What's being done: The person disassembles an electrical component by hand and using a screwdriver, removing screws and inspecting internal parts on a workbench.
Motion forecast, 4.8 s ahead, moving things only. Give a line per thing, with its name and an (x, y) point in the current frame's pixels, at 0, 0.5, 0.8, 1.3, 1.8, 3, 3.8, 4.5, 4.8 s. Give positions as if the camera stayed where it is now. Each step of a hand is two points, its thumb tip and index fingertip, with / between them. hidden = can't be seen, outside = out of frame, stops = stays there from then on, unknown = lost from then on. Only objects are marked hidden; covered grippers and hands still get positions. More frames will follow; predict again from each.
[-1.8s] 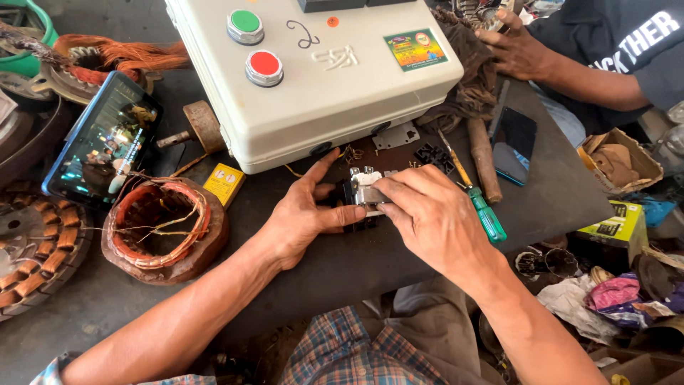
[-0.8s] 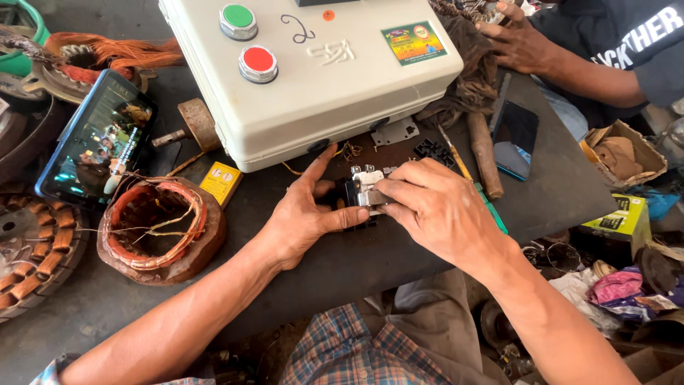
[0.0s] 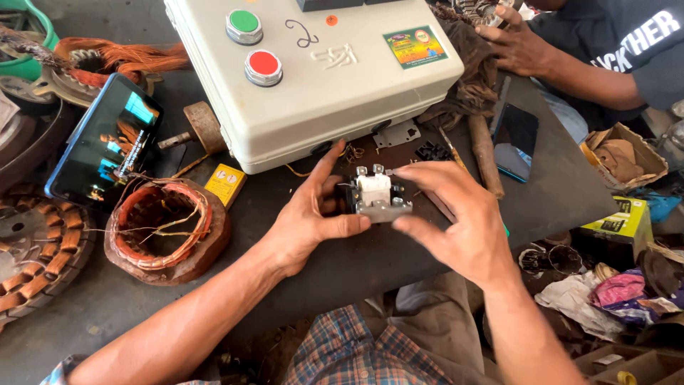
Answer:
black contactor with white coil: (375, 195) (378, 205) (377, 203) (376, 208) (375, 207) (358, 194) (362, 197) stops
left hand: (364, 228)/(341, 144) (370, 245)/(349, 143) (370, 246)/(345, 141) (374, 252)/(347, 142) (375, 248)/(346, 140) (349, 200)/(333, 153) (349, 205)/(337, 156) (359, 221)/(341, 154) (355, 210)/(340, 155)
right hand: (397, 222)/(404, 173) (408, 227)/(393, 181) (394, 230)/(399, 203) (393, 245)/(393, 214) (385, 241)/(389, 212) (371, 208)/(371, 181) (374, 218)/(365, 180) (388, 200)/(371, 166) (389, 192)/(370, 172)

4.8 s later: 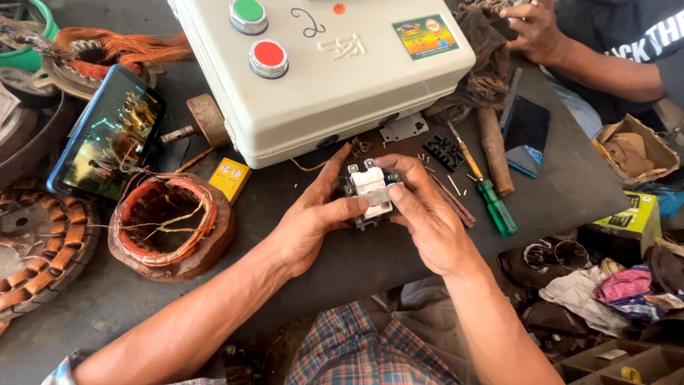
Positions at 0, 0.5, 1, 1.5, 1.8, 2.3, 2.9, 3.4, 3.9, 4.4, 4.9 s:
black contactor with white coil: (370, 192) (367, 198) (381, 207) (375, 209) (377, 206) (381, 205) (381, 209) (381, 208) (380, 208) (382, 206) (385, 204)
left hand: (363, 204)/(347, 147) (375, 214)/(350, 144) (385, 246)/(365, 136) (366, 250)/(365, 133) (362, 242)/(368, 131) (367, 241)/(368, 129) (369, 244)/(362, 127) (368, 245)/(360, 126) (369, 244)/(361, 128) (369, 242)/(365, 131) (375, 238)/(357, 126)
right hand: (398, 185)/(378, 165) (387, 198)/(372, 166) (395, 237)/(390, 178) (373, 251)/(388, 176) (373, 242)/(387, 178) (376, 243)/(390, 175) (377, 247)/(390, 181) (376, 248)/(390, 181) (378, 247)/(391, 182) (381, 244)/(387, 178) (389, 235)/(389, 176)

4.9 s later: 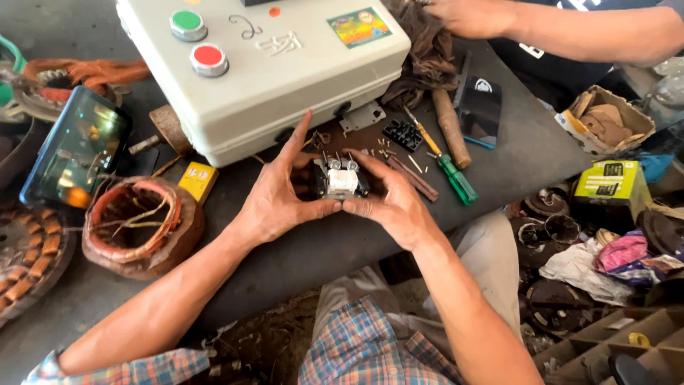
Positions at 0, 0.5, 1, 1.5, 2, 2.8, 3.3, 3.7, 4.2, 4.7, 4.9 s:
black contactor with white coil: (340, 179) (336, 183) (373, 216) (452, 283) (462, 306) (404, 281) (348, 266) (332, 245) (339, 242) stops
grey metal base plate: (362, 117) (362, 117) (362, 117) (362, 117) (362, 117) (362, 117) (362, 117) (362, 117) (361, 128) (375, 144) (381, 144)
left hand: (334, 211)/(303, 109) (333, 207)/(300, 113) (376, 239)/(329, 146) (468, 305)/(400, 221) (478, 331)/(410, 248) (423, 309)/(354, 222) (364, 288)/(306, 219) (347, 258)/(293, 205) (352, 256)/(316, 204) (350, 252)/(325, 210) (349, 253)/(326, 210)
right hand: (344, 206)/(345, 154) (350, 197)/(340, 169) (398, 229)/(377, 193) (475, 295)/(450, 256) (485, 320)/(458, 277) (439, 299)/(406, 248) (396, 199)/(398, 164) (372, 129)/(374, 110) (381, 143)/(386, 134) (405, 141)/(405, 118) (411, 146)/(408, 120)

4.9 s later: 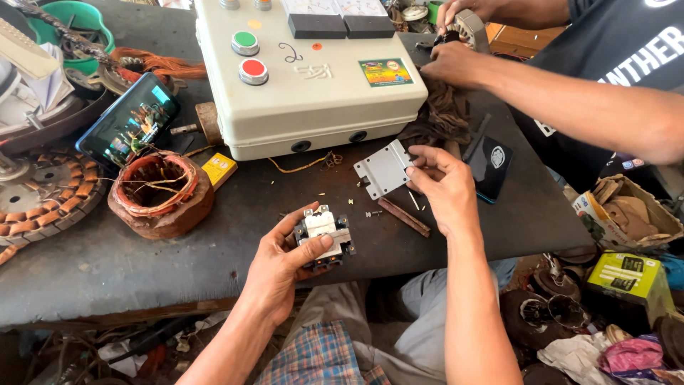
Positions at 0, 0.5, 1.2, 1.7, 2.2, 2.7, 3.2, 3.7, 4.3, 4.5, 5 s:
black contactor with white coil: (323, 235) (338, 249) (348, 252) (350, 251) (352, 257) (347, 266) (348, 269) (349, 273) (359, 276) (359, 277) (356, 272)
grey metal base plate: (385, 169) (406, 198) (419, 227) (408, 233) (403, 253) (379, 269) (377, 272) (377, 275) (368, 278) (368, 279) (364, 274)
left hand: (327, 241)/(320, 207) (344, 258)/(335, 218) (356, 259)/(345, 224) (357, 258)/(347, 228) (354, 254)/(352, 234) (362, 263)/(358, 237) (367, 270)/(361, 239) (368, 274)/(363, 242) (367, 274)/(363, 242) (367, 275)/(364, 243) (361, 269)/(357, 240)
right hand: (408, 172)/(410, 151) (438, 205)/(433, 179) (442, 255)/(453, 204) (438, 265)/(441, 244) (424, 288)/(435, 268) (397, 308)/(412, 289) (386, 313)/(401, 288) (377, 318)/(402, 299) (366, 322)/(394, 301) (366, 322)/(394, 302) (365, 315)/(393, 296)

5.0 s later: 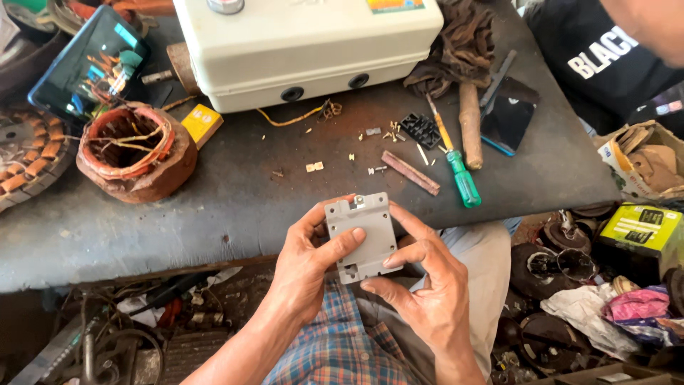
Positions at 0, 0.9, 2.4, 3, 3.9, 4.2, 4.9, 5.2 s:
black contactor with white coil: (354, 236) (306, 184) stops
grey metal base plate: (362, 237) (321, 189) stops
small brass screw: hidden hidden (324, 161) (329, 157) (334, 159) (336, 159) stops
left hand: (359, 234)/(355, 201) (317, 186)/(310, 154) (317, 184)/(307, 153) (318, 183)/(308, 153) stops
right hand: (363, 284)/(395, 263) (356, 127)/(352, 118) (335, 166)/(329, 155) (335, 163)/(339, 151) (338, 165)/(343, 157) (338, 164)/(347, 156) (340, 159)/(356, 155) (408, 108)/(408, 98)

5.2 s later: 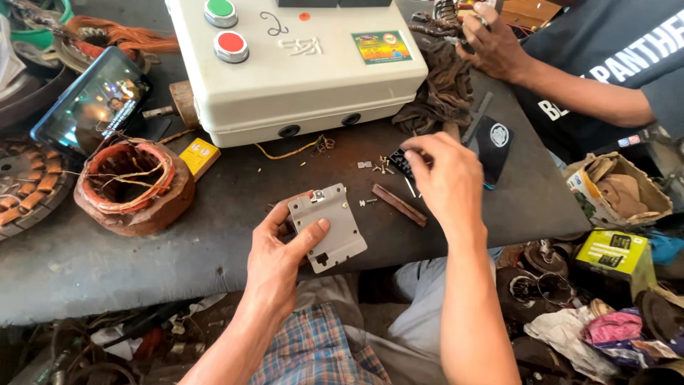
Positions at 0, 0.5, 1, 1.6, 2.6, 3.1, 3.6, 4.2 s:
black contactor with white coil: (314, 225) (309, 217) (306, 216) (298, 217) (295, 215) (297, 217) (294, 211) (314, 196)
grey metal base plate: (327, 228) (324, 219) (321, 217) (316, 210) (316, 205) (318, 207) (312, 200) (327, 192)
small brass screw: (344, 203) (340, 194) (335, 192) (331, 191) (328, 185) (332, 187) (327, 181) (338, 170)
small brass screw: hidden hidden (378, 151) (294, 241) (295, 238) (295, 243) hidden hidden
left hand: (327, 224)/(316, 198) (320, 215)/(314, 197) (316, 212)/(312, 195) (309, 210)/(306, 194) (300, 207)/(299, 189) (303, 207)/(302, 191) (301, 206)/(298, 189) (317, 196)/(306, 177)
right hand: (406, 153)/(407, 144) (385, 156)/(380, 152) (384, 155)/(379, 148) (303, 247)/(301, 229) (307, 239)/(306, 226) (305, 246)/(302, 231) (301, 242)/(302, 227) (328, 229)/(345, 219)

